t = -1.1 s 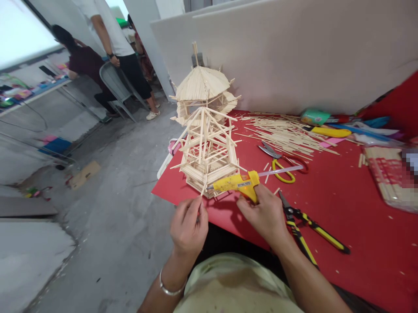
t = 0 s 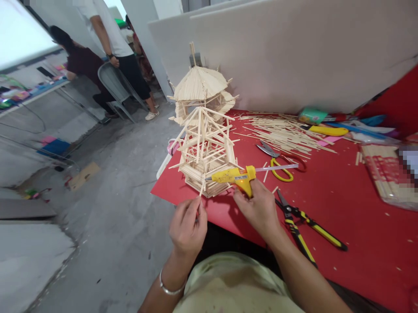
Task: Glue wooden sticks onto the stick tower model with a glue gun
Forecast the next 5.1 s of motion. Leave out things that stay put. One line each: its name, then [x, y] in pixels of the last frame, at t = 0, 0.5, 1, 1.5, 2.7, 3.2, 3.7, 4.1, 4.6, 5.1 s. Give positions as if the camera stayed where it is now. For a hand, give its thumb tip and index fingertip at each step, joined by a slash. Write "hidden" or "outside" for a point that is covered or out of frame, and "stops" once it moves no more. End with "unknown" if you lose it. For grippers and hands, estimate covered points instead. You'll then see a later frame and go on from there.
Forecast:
yellow hot glue gun: [236, 177] [237, 177] [238, 178] [291, 189] [350, 202] stops
left hand: [199, 205]/[202, 198] [198, 204]/[202, 196] [202, 203]/[204, 196] [203, 205]/[207, 198] [202, 206]/[205, 199] [205, 206]/[207, 199] [204, 206]/[203, 198] [206, 207]/[201, 197] stops
right hand: [239, 191]/[244, 191] [241, 191]/[247, 195] [241, 193]/[247, 196] [284, 207]/[296, 209] [233, 206]/[228, 208] [269, 174]/[267, 173] [264, 171]/[263, 171] [264, 184]/[262, 183] [297, 173]/[294, 173] [288, 147]/[285, 148]

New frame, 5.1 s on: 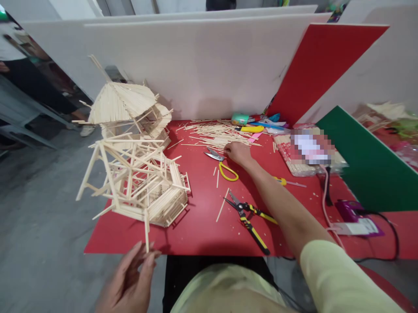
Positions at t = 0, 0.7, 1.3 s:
left hand: [151, 256]/[137, 245] [209, 223]/[211, 228] [225, 185]/[228, 182]
right hand: [227, 151]/[226, 152] [221, 141]/[221, 141] [240, 154]/[239, 155]

